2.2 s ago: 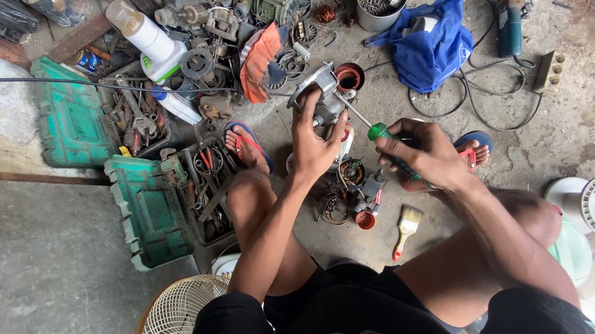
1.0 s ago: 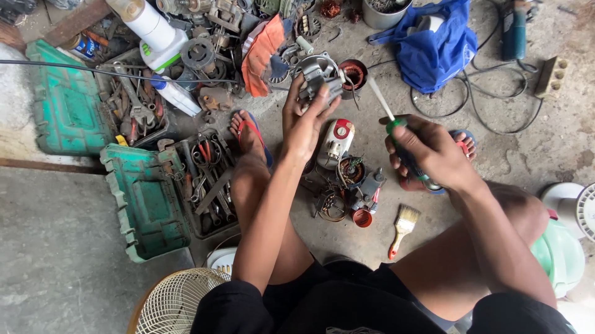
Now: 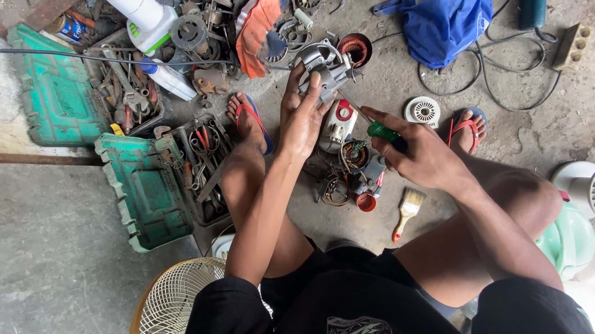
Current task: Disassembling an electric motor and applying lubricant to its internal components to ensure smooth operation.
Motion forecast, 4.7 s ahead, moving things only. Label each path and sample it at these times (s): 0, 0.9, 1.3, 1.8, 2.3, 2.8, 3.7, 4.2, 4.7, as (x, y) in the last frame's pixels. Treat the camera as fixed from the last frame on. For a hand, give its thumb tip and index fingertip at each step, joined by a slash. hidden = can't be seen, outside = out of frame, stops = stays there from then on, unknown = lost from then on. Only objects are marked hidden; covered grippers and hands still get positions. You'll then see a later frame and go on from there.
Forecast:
green and black screwdriver: (381, 132) (394, 127) (361, 88) (375, 85) (374, 89) (380, 89) (349, 121) (349, 124) (360, 123)
grey motor end housing with gearbox: (323, 68) (345, 105) (350, 119) (354, 118) (353, 115) (351, 114) (300, 66) (292, 63) (299, 59)
left hand: (317, 88)/(306, 62) (356, 97)/(354, 94) (348, 101)/(354, 99) (352, 91)/(359, 95) (349, 91)/(355, 97) (348, 92)/(353, 94) (292, 69)/(291, 60) (290, 73)/(285, 56) (312, 80)/(300, 61)
right hand: (384, 148)/(363, 112) (383, 137)/(389, 113) (370, 96)/(355, 36) (363, 94)/(365, 64) (380, 95)/(362, 59) (388, 97)/(368, 51) (351, 134)/(357, 98) (359, 124)/(342, 105) (352, 124)/(342, 112)

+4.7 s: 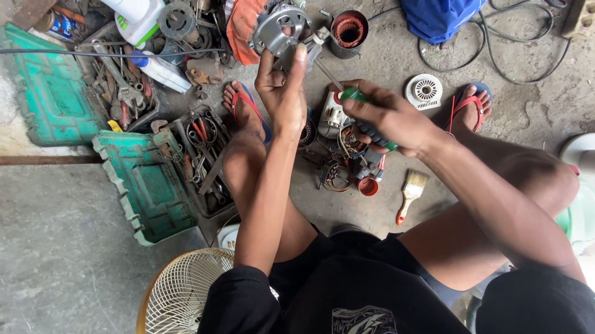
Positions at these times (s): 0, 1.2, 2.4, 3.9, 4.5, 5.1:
green and black screwdriver: (355, 102) (374, 146) (393, 175) stops
grey motor end housing with gearbox: (286, 35) (291, 69) (316, 85) hidden hidden hidden
motor stator with copper coils and shaft: (333, 173) (333, 173) (333, 173) (333, 173) (334, 157) (334, 162)
left hand: (302, 57)/(288, 38) (275, 57)/(280, 41) (286, 70)/(310, 65) (322, 88)/(330, 84) (349, 161)/(326, 147) (343, 166)/(335, 161)
right hand: (347, 104)/(337, 91) (365, 145)/(360, 144) (412, 175)/(418, 172) unknown

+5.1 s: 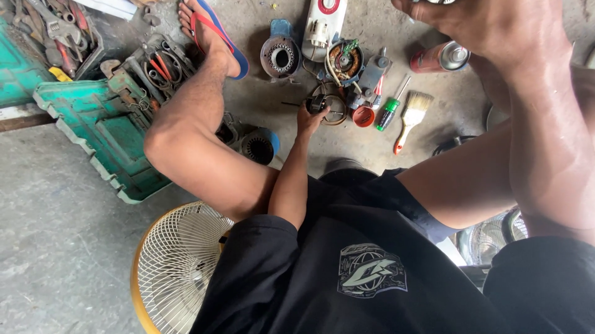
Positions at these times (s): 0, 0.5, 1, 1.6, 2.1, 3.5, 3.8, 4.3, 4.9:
grey motor end housing with gearbox: hidden hidden outside outside outside outside (354, 3) (357, 7) (371, 37)
motor stator with copper coils and shaft: (316, 104) (304, 91) outside outside outside hidden outside outside hidden
left hand: (328, 108)/(318, 102) (301, 92)/(312, 68) outside outside outside (284, 3)/outside outside outside (280, 28)/outside
right hand: (419, 8)/outside (438, 20)/(461, 16) (424, 5)/outside outside (368, 34)/outside (340, 47)/outside (336, 49)/outside (338, 57)/outside (343, 79)/outside

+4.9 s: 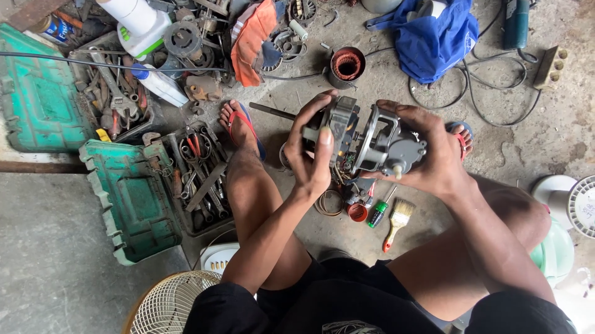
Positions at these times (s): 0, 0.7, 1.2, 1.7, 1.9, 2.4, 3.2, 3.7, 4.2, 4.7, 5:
grey motor end housing with gearbox: (390, 146) (384, 159) (383, 158) (379, 154) (379, 153) (380, 149) (378, 210) (351, 206) (329, 137) (344, 138) (372, 85)
motor stator with copper coils and shaft: (335, 128) (340, 139) (338, 139) (337, 137) (337, 137) (339, 132) (373, 170) (359, 167) (363, 128) (382, 132) (412, 93)
left hand: (330, 130)/(328, 96) (339, 153)/(342, 117) (337, 149)/(341, 114) (336, 144)/(340, 113) (334, 142)/(339, 110) (361, 157)/(343, 104) (361, 213)/(390, 149) (338, 194)/(375, 147) (334, 142)/(363, 120) (322, 98)/(349, 98) (370, 155)/(334, 117)
right hand: (366, 170)/(399, 107) (375, 184)/(382, 129) (367, 186)/(383, 122) (359, 182)/(378, 118) (359, 180)/(377, 118) (356, 174)/(382, 110) (381, 108)/(359, 110) (380, 109)/(371, 114) (371, 194)/(374, 91) (357, 157)/(386, 97) (385, 101)/(424, 66)

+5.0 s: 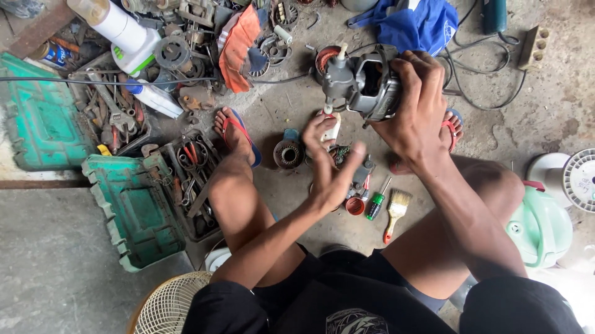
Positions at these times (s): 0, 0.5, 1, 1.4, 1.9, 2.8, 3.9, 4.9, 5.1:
grey motor end housing with gearbox: (351, 82) (305, 104) (301, 96) (297, 94) (283, 82) (300, 100) (308, 77) (316, 84) (320, 87)
motor stator with copper coils and shaft: (390, 85) (338, 99) (325, 106) (323, 103) (312, 99) (323, 122) (326, 97) (332, 110) (335, 112)
left hand: (356, 148)/(319, 115) (326, 107)/(290, 97) (307, 92)/(304, 88) (309, 91)/(291, 91) (318, 89)/(264, 88) (341, 130)/(269, 83) (352, 102)/(282, 62) (355, 117)/(291, 63) (355, 119)/(295, 61)
right hand: (366, 96)/(396, 58) (338, 110)/(332, 93) (340, 122)/(332, 82) (349, 107)/(337, 83) (336, 117)/(332, 90) (337, 137)/(348, 154) (344, 138)/(344, 128) (353, 147)/(341, 153) (350, 152)/(343, 153)

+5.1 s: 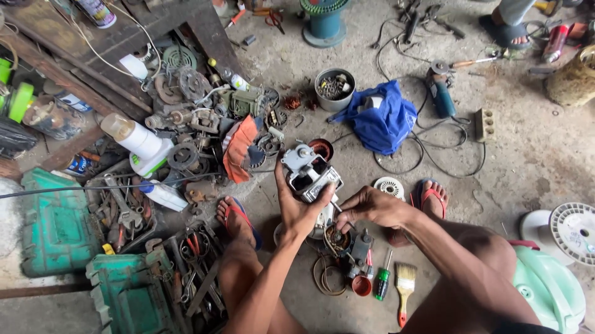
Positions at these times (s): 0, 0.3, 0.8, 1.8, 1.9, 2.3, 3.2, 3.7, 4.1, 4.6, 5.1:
grey motor end housing with gearbox: (304, 167) (298, 164) (301, 166) (308, 172) (308, 172) (305, 167) (306, 166) (312, 170) (316, 171) (321, 193) (313, 208)
motor stator with copper coils and shaft: (320, 186) (315, 181) (316, 183) (324, 192) (324, 192) (322, 188) (327, 184) (335, 186) (340, 185) (355, 197) (350, 208)
left hand: (336, 187)/(283, 152) (328, 184)/(276, 154) (334, 188)/(280, 149) (337, 202)/(281, 152) (338, 203)/(283, 151) (334, 197)/(279, 149) (341, 191)/(284, 154) (349, 194)/(291, 158) (350, 203)/(295, 157) (312, 223)/(291, 152) (332, 241)/(318, 186)
right hand: (339, 218)/(334, 221) (340, 214)/(335, 219) (340, 222)/(332, 220) (337, 217)/(334, 220) (336, 215)/(331, 221) (341, 220)/(340, 216) (326, 198)/(336, 165) (330, 207)/(338, 161) (335, 202)/(339, 159) (354, 230)/(344, 191) (349, 244)/(349, 199)

